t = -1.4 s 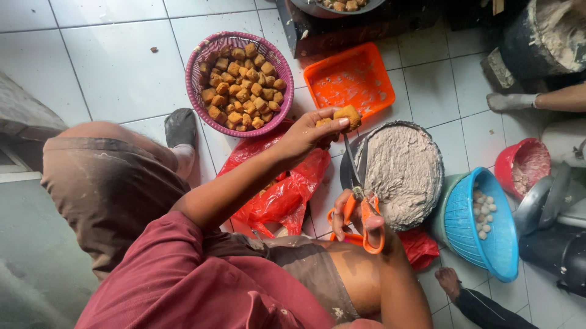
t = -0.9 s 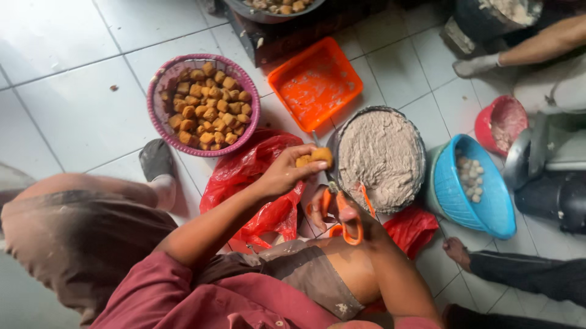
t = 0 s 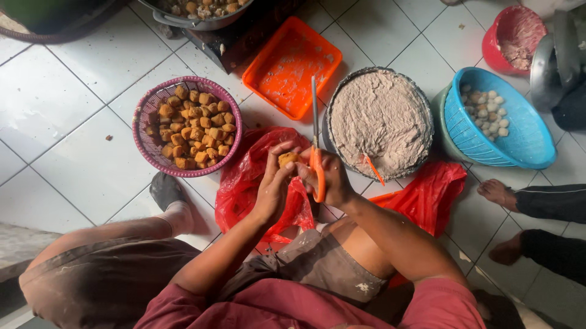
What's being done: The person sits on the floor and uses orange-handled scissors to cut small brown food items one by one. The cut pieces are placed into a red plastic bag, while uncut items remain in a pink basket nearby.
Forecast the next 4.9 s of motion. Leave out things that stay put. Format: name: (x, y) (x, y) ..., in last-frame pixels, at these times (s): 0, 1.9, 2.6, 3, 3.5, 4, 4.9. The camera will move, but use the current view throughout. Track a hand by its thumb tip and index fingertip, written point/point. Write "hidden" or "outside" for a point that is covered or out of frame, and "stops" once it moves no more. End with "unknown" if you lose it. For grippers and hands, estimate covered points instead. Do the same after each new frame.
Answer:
orange-handled scissors: (316, 149) (335, 182) (306, 173) (291, 169) (298, 172) (310, 175) (334, 151)
brown fried tofu pieces: hidden hidden hidden hidden (286, 164) (257, 130) (258, 148)
left hand: (288, 166)/(291, 148) (250, 176)/(246, 175) (274, 208)/(273, 195) (246, 214)/(244, 214) (294, 165)/(294, 156) (247, 121)/(260, 113) (244, 130)/(255, 118)
right hand: (299, 165)/(299, 163) (332, 193)/(326, 208) (307, 175)/(301, 188) (293, 185)/(293, 184) (298, 186)/(301, 187) (319, 190)/(310, 198) (338, 157)/(336, 172)

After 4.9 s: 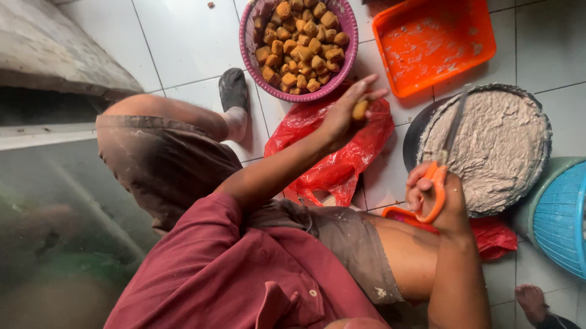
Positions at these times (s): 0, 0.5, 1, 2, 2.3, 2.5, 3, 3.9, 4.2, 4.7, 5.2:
orange-handled scissors: (440, 163) (476, 162) (514, 161) (422, 179) (418, 174) (441, 171) (439, 168) (431, 152) (436, 159) (423, 175) (432, 157)
brown fried tofu pieces: (361, 110) hidden hidden (413, 99) (399, 112) (340, 56) hidden hidden hidden hidden hidden
brown fried tofu pieces: hidden hidden hidden hidden hidden hidden hidden hidden (397, 101) (419, 74) (391, 84)
left hand: (362, 83)/(378, 76) (434, 280)/(443, 291) unknown
right hand: (442, 172)/(425, 184) (465, 157)/(457, 153) (496, 160)/(497, 148) (459, 215)/(384, 181) (422, 188)/(397, 183) (433, 202)/(414, 187) (432, 202)/(412, 186) (428, 182)/(410, 174) (445, 192)/(411, 175) (449, 219)/(391, 183) (417, 183)/(411, 176)

